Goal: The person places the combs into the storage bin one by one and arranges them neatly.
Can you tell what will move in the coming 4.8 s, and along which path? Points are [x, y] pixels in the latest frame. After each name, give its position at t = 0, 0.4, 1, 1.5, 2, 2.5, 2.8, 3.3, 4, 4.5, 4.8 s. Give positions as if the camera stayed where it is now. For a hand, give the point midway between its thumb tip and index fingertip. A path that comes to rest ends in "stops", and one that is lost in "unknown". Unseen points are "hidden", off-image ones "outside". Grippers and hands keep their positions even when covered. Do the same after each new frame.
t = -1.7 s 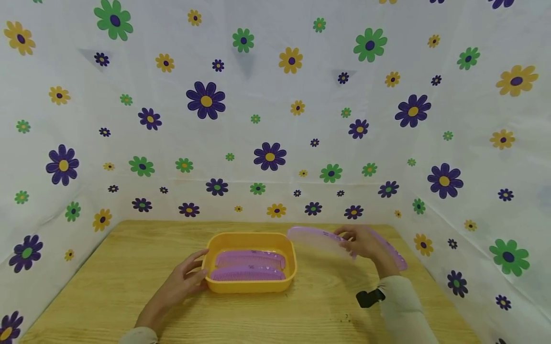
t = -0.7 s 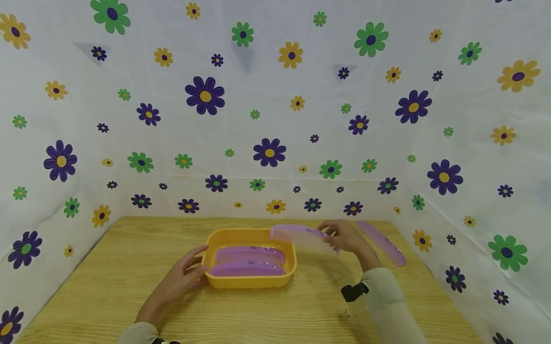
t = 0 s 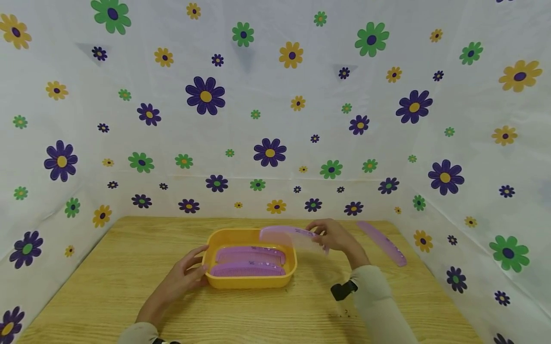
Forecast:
translucent purple comb: [294, 237] [288, 238] [280, 237] [274, 238] [268, 239] [261, 241] [256, 242] [251, 244] [250, 247] stops
right hand: [310, 233] [304, 234] [298, 233] [292, 233] [287, 234] [280, 235] [276, 236] [269, 237] [267, 240] [267, 243] [269, 244]

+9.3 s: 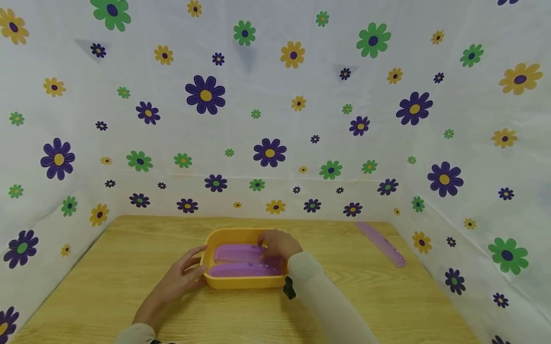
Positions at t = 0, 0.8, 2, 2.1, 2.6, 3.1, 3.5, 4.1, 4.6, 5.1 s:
right hand: [261, 250] [261, 249] [283, 231] [287, 230] [312, 233] [340, 233] [358, 233] [376, 239] [385, 243] [388, 248]

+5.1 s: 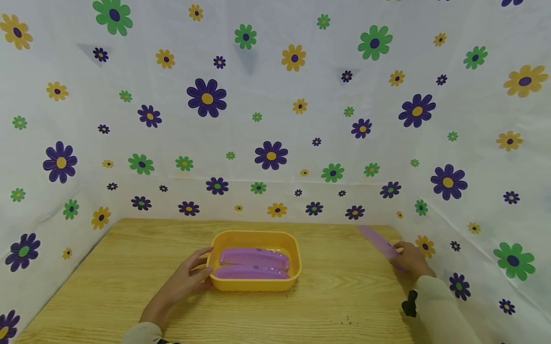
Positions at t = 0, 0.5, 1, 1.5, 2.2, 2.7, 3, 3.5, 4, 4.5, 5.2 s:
translucent purple comb: [382, 245] [381, 244] [382, 245] [376, 247] [368, 242] [360, 241] [359, 240] [355, 238] [348, 235] [341, 236] [334, 237]
right hand: [391, 251] [393, 250] [393, 248] [388, 248] [379, 243] [369, 240] [367, 239] [364, 236] [357, 233] [350, 233] [341, 234]

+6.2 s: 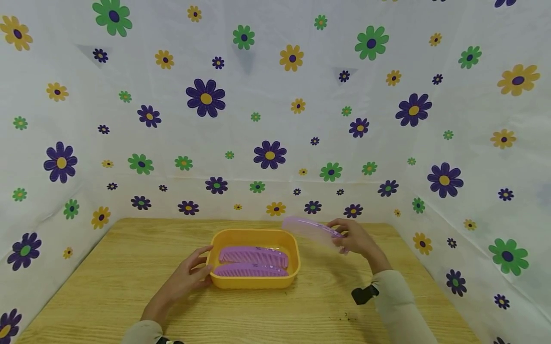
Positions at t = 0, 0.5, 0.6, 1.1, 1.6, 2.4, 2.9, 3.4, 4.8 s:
translucent purple comb: [315, 232] [310, 233] [308, 233] [303, 234] [297, 236] [284, 241] [278, 242] [272, 241] [255, 246]
right hand: [329, 232] [324, 233] [323, 233] [317, 234] [311, 235] [300, 239] [295, 240] [288, 238] [271, 240]

